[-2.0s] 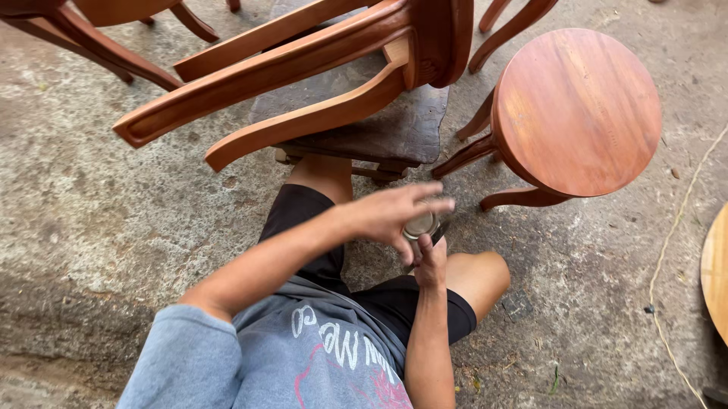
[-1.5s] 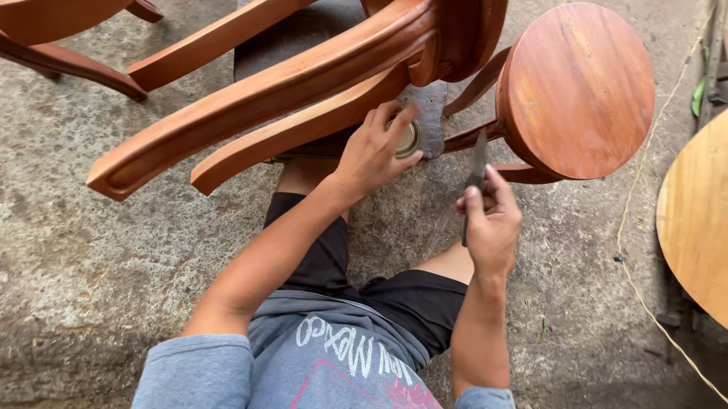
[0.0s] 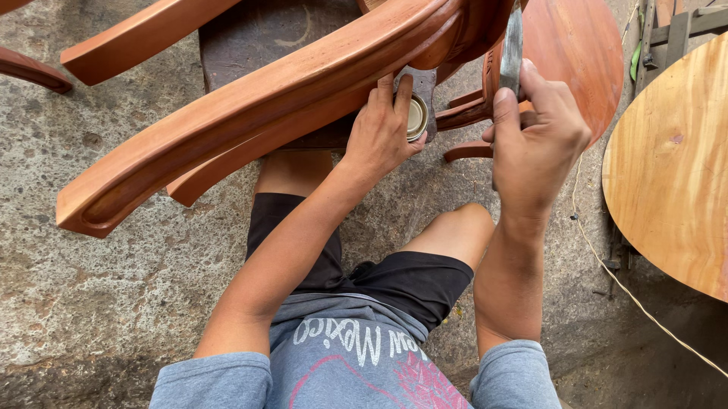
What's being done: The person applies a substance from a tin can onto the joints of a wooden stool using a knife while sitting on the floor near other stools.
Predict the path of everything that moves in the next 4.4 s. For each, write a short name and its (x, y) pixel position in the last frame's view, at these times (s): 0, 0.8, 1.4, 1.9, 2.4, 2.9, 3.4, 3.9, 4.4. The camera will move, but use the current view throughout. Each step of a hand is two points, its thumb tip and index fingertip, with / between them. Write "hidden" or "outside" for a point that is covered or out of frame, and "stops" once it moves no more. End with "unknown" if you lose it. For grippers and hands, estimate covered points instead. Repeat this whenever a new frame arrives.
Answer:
flat steel knife: (508, 80) (514, 65) (544, 62) (488, 173) (481, 183) (480, 186) (480, 186) (463, 187) (450, 160)
left hand: (425, 141)/(404, 74) (420, 140)/(405, 80) (419, 139)/(404, 78) (451, 130)/(445, 90) (504, 5)/outside outside/(486, 10) outside/(484, 1) outside/(489, 9) (389, 145)/(390, 119)
right hand: (504, 89)/(520, 60) (513, 88)/(526, 56) (537, 74)/(548, 65) (478, 174)/(482, 168) (472, 187)/(474, 179) (470, 188)/(472, 181) (469, 189)/(470, 182) (453, 192)/(454, 186) (413, 168)/(447, 136)

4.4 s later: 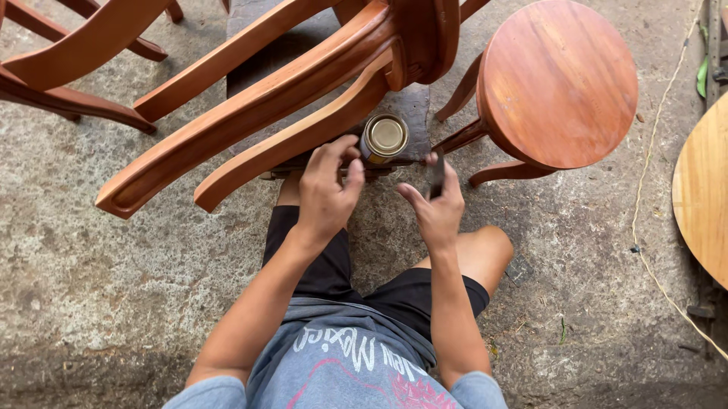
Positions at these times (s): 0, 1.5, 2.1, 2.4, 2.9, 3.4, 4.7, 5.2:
small tin can with yellow and white label: (383, 139) (445, 215) (427, 221) (408, 230) (365, 245) (349, 220) (320, 210) (321, 209)
round metal can lid: (387, 134) (451, 212) (431, 219) (407, 227) (362, 243) (321, 213) hidden hidden
flat steel knife: (437, 180) hidden hidden hidden hidden (404, 238) (368, 214) (360, 213)
carved wooden stool with curved legs: (313, 74) (303, 56) (303, 89) (289, 98) stops
left hand: (356, 162)/(352, 139) (416, 72)/(402, 47) (402, 149)/(391, 109) (405, 263)/(408, 210) (378, 268)/(374, 221) (328, 199)/(352, 191) (311, 196)/(333, 190) (312, 194)/(334, 188)
right hand: (399, 187)/(434, 157) (421, 222)/(455, 200) (408, 233)/(448, 200) (396, 244)/(430, 204) (366, 260)/(397, 213) (366, 252)/(400, 199) (346, 225)/(334, 202) (350, 224)/(351, 212)

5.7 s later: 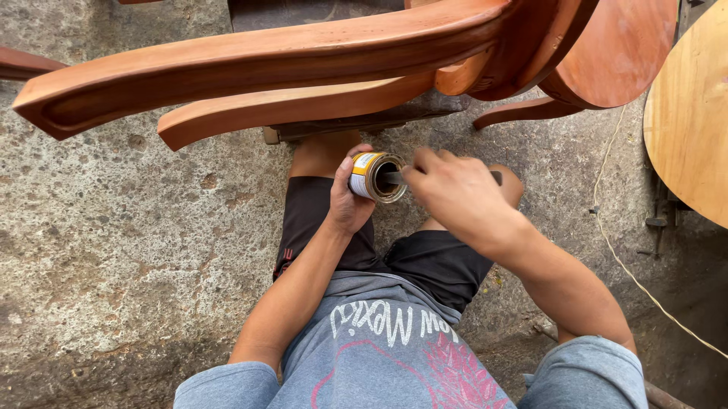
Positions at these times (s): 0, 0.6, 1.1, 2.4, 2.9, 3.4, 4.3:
small tin can with yellow and white label: (377, 176) (378, 178) (372, 177) (441, 157) (444, 161) (447, 164) (451, 166)
flat steel knife: (438, 177) (445, 180) (421, 182) (624, 97) (634, 101) (646, 90) (659, 42)
left hand: (347, 157)/(369, 148) (349, 159)/(370, 148) (342, 158)/(364, 148) (405, 129)/(444, 101) (406, 131)/(447, 104) (407, 133)/(447, 103) (407, 138)/(446, 104)
right hand: (420, 194)/(412, 178) (425, 192)/(422, 181) (424, 193)/(418, 176) (603, 88)/(588, 70) (596, 94)/(595, 77) (616, 92)/(605, 76) (647, 99)/(644, 52)

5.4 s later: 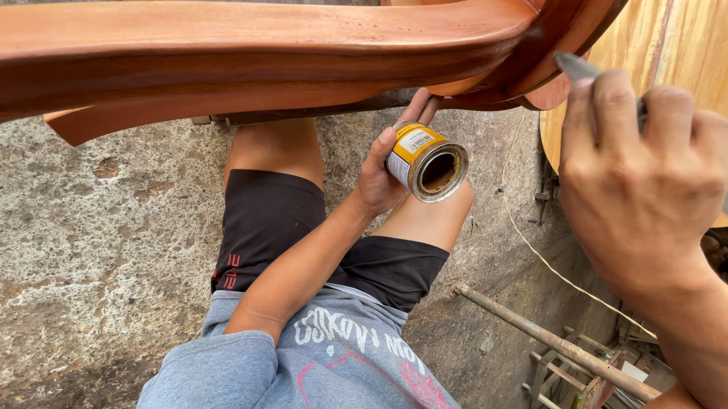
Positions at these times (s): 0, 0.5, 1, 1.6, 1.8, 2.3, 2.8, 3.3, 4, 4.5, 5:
small tin can with yellow and white label: (427, 161) (429, 163) (424, 161) (426, 161) (425, 161) (424, 159) (424, 158) (420, 160) (401, 178) (372, 148) (386, 162)
flat steel knife: (631, 102) (619, 114) (622, 111) (618, 113) (623, 128) (601, 125) (622, 98) (488, 189) (437, 202) hidden hidden
left hand: (388, 128)/(422, 94) (389, 128)/(425, 95) (386, 129)/(422, 94) (387, 128)/(422, 94) (387, 128)/(422, 94) (384, 126)/(420, 92) (386, 126)/(422, 90) (391, 130)/(424, 114) (367, 138)/(412, 140) (321, 123)/(354, 123) (381, 197)/(374, 151)
right hand: (599, 132)/(606, 103) (620, 133)/(599, 107) (621, 128)/(601, 110) (612, 136)/(612, 116) (602, 139)/(605, 114) (594, 136)/(584, 114) (625, 120)/(613, 98) (475, 198)/(458, 177) (403, 216)/(427, 154) (372, 185)/(376, 130) (376, 178)/(380, 128)

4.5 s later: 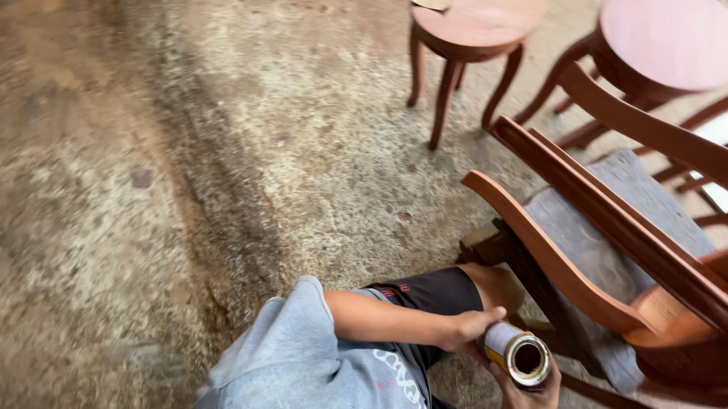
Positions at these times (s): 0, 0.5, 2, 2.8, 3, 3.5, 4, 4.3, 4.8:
small tin can with yellow and white label: (516, 352) (519, 361) (490, 345) (580, 402) outside (579, 398) (537, 375) (516, 357) (513, 348)
carved wooden stool with curved legs: (637, 239) (637, 239) (637, 239) (637, 239) (627, 225) (614, 202) (651, 222) (644, 236) (642, 240)
left hand: (502, 306)/(517, 337) (499, 358)/(518, 347) (475, 376)/(494, 347) (532, 354)/(582, 313) (565, 328)/(603, 292) (568, 281)/(581, 273) (642, 300)/(664, 265) (653, 307)/(664, 271) (636, 292)/(697, 268)
right hand: (494, 361)/(535, 337) (499, 365)/(535, 348) outside (550, 399)/(604, 396) outside (550, 390)/(610, 396) (504, 370)/(574, 367) (487, 356)/(550, 343) (484, 350)/(544, 337)

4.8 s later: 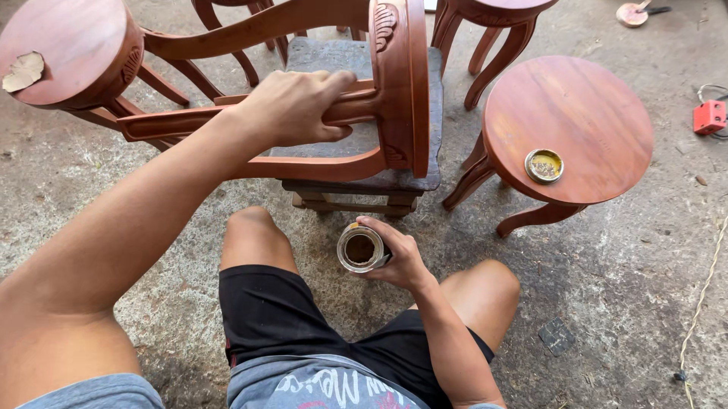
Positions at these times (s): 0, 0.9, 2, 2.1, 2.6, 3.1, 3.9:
small tin can with yellow and white label: (362, 247) (389, 224) (350, 234) (345, 228) (342, 197) (346, 201) (348, 201)
flat steel knife: hidden hidden (405, 244) (412, 245) (391, 208) (355, 197) (334, 208)
left hand: (345, 135)/(345, 81) (364, 242)/(366, 198) (324, 212)/(362, 213) (317, 205)/(358, 202) (311, 181)/(348, 171) (317, 180)/(355, 173) (317, 180)/(355, 173)
right hand: (354, 270)/(363, 218) (375, 245)/(399, 201) (396, 247)/(397, 227) (392, 244)/(405, 229) (388, 211)/(384, 194) (356, 201)/(350, 180) (330, 219)/(324, 202)

